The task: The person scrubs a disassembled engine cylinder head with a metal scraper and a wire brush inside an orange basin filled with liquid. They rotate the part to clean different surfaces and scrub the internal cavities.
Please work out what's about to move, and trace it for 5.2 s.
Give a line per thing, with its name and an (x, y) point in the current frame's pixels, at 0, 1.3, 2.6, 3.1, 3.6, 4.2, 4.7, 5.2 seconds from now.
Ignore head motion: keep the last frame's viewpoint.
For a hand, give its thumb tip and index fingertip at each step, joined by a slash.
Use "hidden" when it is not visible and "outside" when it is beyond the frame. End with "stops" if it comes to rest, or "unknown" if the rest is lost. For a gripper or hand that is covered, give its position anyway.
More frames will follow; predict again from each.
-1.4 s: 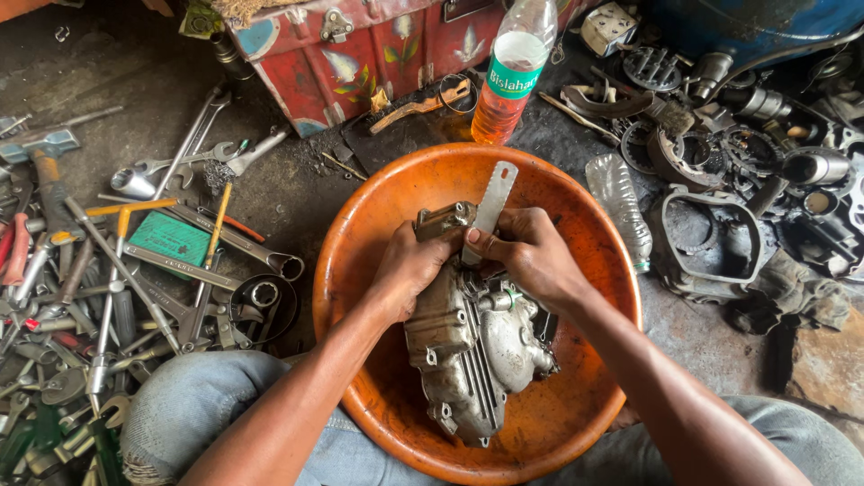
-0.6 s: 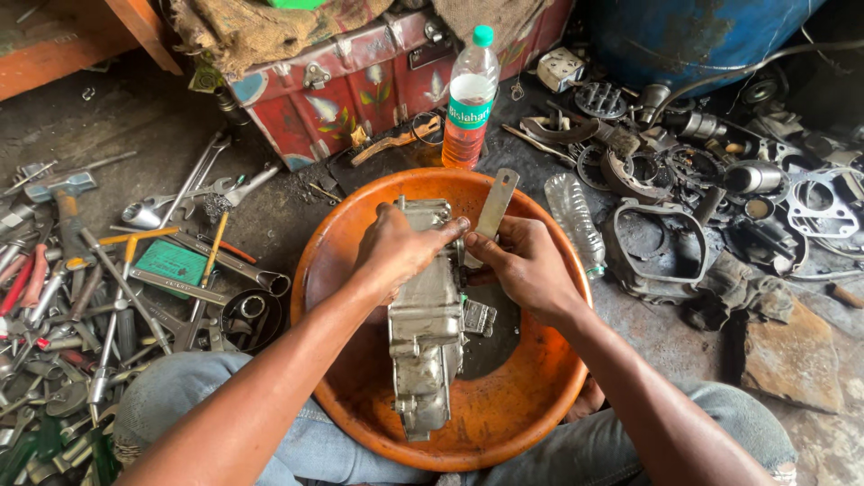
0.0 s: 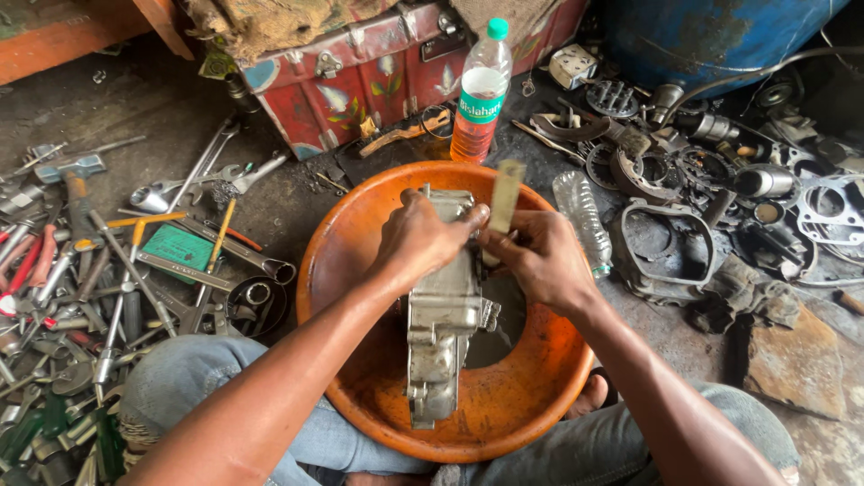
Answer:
flat metal scraper blade: (502, 209) (516, 208) (509, 229) (518, 216) (517, 218) (527, 204) (526, 210) (512, 238)
left hand: (482, 213)/(412, 207) (487, 210)/(421, 205) (488, 204)/(421, 202) (488, 205)/(421, 199) (489, 206)/(426, 200) (494, 206)/(428, 201) (491, 207)/(427, 197) (485, 205)/(429, 205)
right hand: (482, 235)/(477, 236) (490, 233)/(488, 241) (498, 237)/(491, 237) (497, 225)/(499, 225) (492, 234)/(498, 236) (492, 223)/(497, 228) (489, 234)/(491, 231) (505, 241)/(486, 229)

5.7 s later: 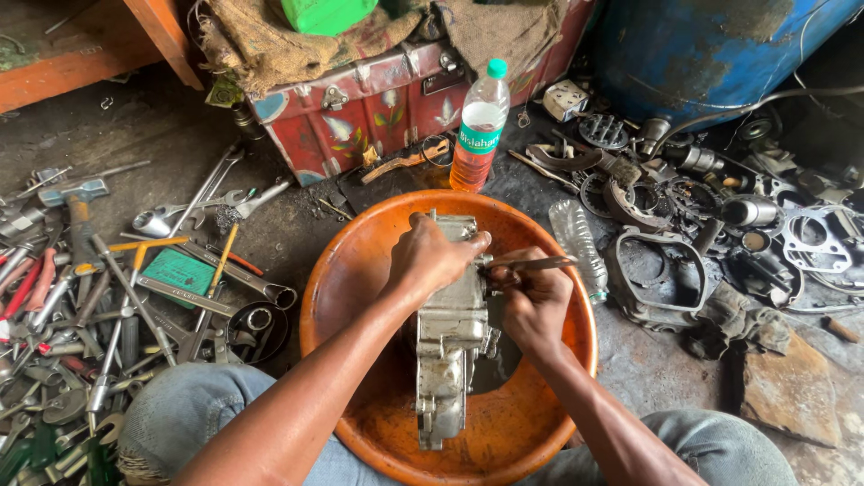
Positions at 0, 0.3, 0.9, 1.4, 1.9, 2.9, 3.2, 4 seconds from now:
grey metal engine cylinder head: (451, 325) (453, 324) (431, 321) (431, 318) (433, 321) (423, 317) stops
flat metal scraper blade: (532, 263) (530, 260) (515, 243) (507, 257) (494, 281) (526, 246) (503, 256) (500, 259)
left hand: (488, 236)/(419, 216) (491, 239)/(433, 232) (485, 250)/(423, 211) (480, 241)/(412, 206) (479, 240)/(412, 216) (473, 252)/(442, 220) (480, 256)/(445, 216) (475, 259)/(442, 212)
right hand: (507, 273)/(496, 267) (512, 272)/(498, 266) (490, 265)/(484, 268) (482, 280)/(486, 277) (477, 287)/(473, 281) (496, 267)/(492, 268) (477, 278)/(471, 276) (470, 284)/(467, 284)

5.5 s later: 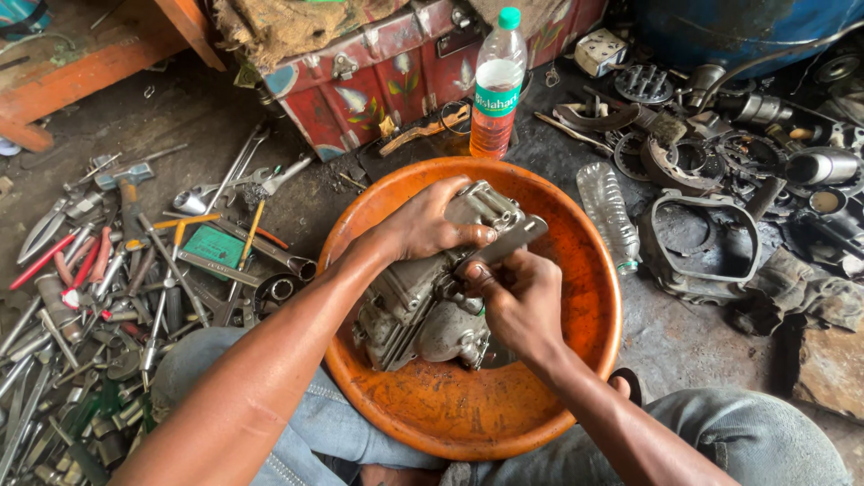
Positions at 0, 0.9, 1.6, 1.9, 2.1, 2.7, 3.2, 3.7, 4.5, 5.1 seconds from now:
grey metal engine cylinder head: (432, 281) (430, 286) (439, 290) (443, 298) (444, 301) (449, 300) (446, 300) (438, 299) (436, 298) (445, 285)
flat metal scraper blade: (505, 244) (505, 246) (523, 222) (523, 217) (514, 216) (511, 218) (503, 225) (566, 210) hidden hidden
small grimy wire brush: (498, 313) (498, 313) (498, 313) (498, 313) (498, 313) (498, 313) (498, 313) (498, 313) (514, 300) (544, 267)
left hand: (486, 240)/(477, 183) (483, 241)/(468, 187) (501, 224)/(462, 182) (497, 223)/(450, 205) (494, 221)/(446, 210) (489, 214)/(430, 205) (484, 213)/(426, 205) (480, 224)/(410, 188) (478, 229)/(445, 197) (492, 219)/(437, 181)
right hand: (471, 266)/(470, 267) (471, 267)/(469, 270) (494, 251)/(489, 249) (497, 246)/(496, 254) (494, 246)/(498, 260) (498, 246)/(501, 254) (489, 251)/(496, 261) (536, 234)/(541, 231) (514, 321)/(511, 292) (540, 281)/(527, 256)

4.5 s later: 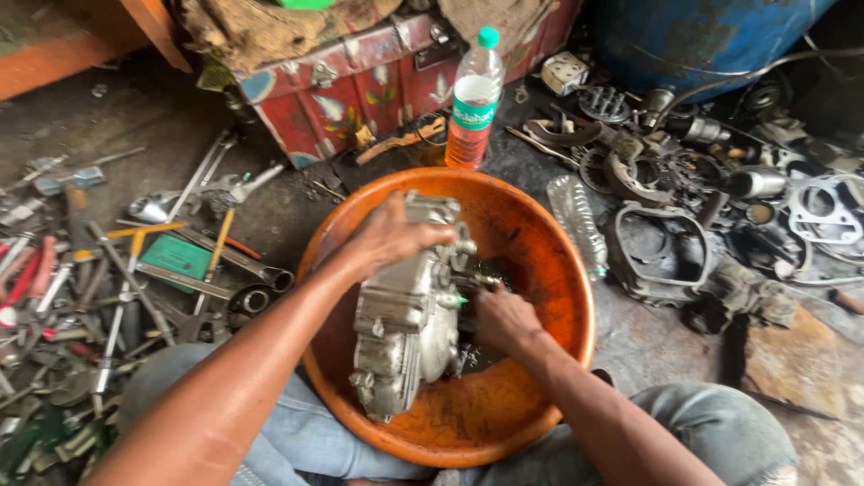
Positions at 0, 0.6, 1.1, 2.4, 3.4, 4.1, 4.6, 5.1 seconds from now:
grey metal engine cylinder head: (409, 305) (417, 292) (418, 297) (424, 317) (434, 323) stops
small grimy wire brush: (483, 305) (513, 271) (459, 246) (449, 261) (468, 269) (458, 272) (458, 265) (459, 275)
left hand: (449, 236)/(416, 206) (463, 227)/(407, 190) (463, 219)/(404, 195) (455, 230)/(401, 213) (470, 231)/(405, 213) (463, 233)/(396, 215) (460, 232)/(403, 222) (465, 230)/(400, 214)
right hand: (483, 326)/(480, 298) (509, 286)/(496, 262) (476, 257)/(449, 231) (478, 272)/(457, 252) (481, 271)/(463, 252) (482, 273)/(458, 257) (475, 271)/(454, 254) (482, 276)/(456, 257)

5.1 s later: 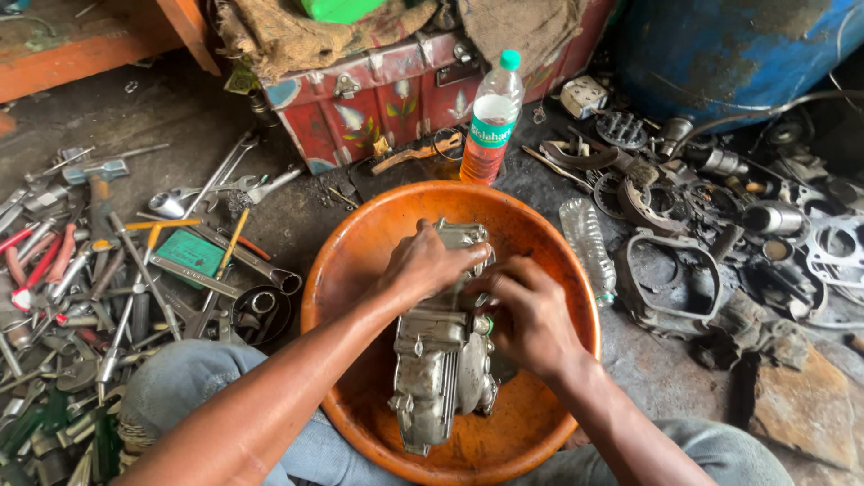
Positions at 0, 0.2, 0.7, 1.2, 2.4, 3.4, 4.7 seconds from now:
grey metal engine cylinder head: (443, 337) (438, 334) (439, 336) (442, 336) (408, 283) (421, 294) (431, 297)
small grimy wire brush: (481, 294) (488, 268) (498, 257) (509, 237) (505, 342) (506, 361) (506, 361)
left hand: (487, 248)/(422, 227) (482, 232)/(423, 221) (467, 223)/(426, 222) (471, 222)/(433, 219) (440, 174)/(421, 212) (473, 201)/(453, 194) (502, 181)/(511, 226)
right hand: (502, 297)/(479, 277) (503, 272)/(488, 252) (483, 256)/(496, 251) (491, 240)/(505, 242) (507, 350)/(511, 335) (508, 262)/(507, 239) (486, 241)/(493, 220)

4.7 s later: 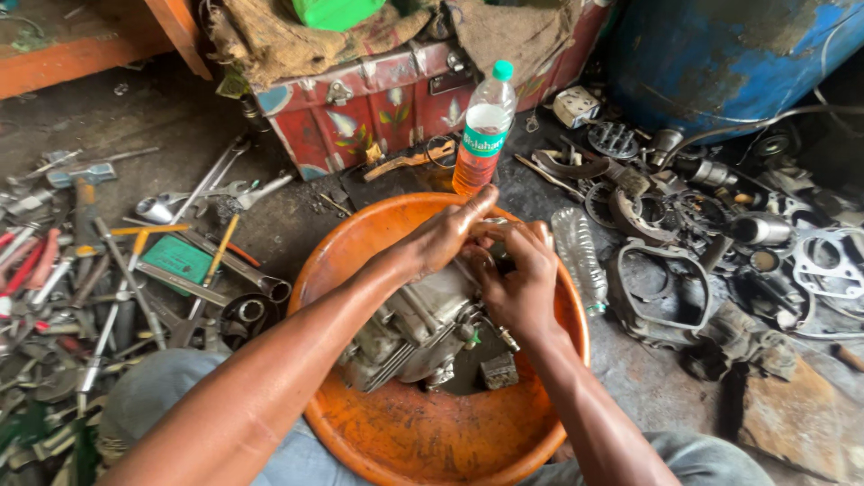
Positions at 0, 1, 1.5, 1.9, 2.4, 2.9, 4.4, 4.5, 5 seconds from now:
grey metal engine cylinder head: (416, 311) (400, 300) (411, 306) (417, 311) (414, 315) (415, 304) (402, 355) stops
small reddish piece of sandpaper: (485, 244) (454, 258) (458, 260) (473, 253) (455, 254) (475, 255) (422, 277) (416, 269) (413, 277)
left hand: (488, 194)/(498, 239) (459, 194)/(482, 218) (478, 198)/(491, 219) (489, 191)/(498, 212) (481, 196)/(481, 222) (473, 241)/(454, 227) (414, 262)/(392, 280) (411, 263)/(391, 281) (408, 266)/(381, 298)
right hand: (471, 255)/(478, 234) (454, 271)/(457, 253) (460, 277)/(464, 257) (476, 266)/(473, 247) (467, 268)/(466, 249) (466, 269)/(464, 278) (413, 288)/(422, 297) (409, 288)/(417, 297) (405, 287)/(414, 298)

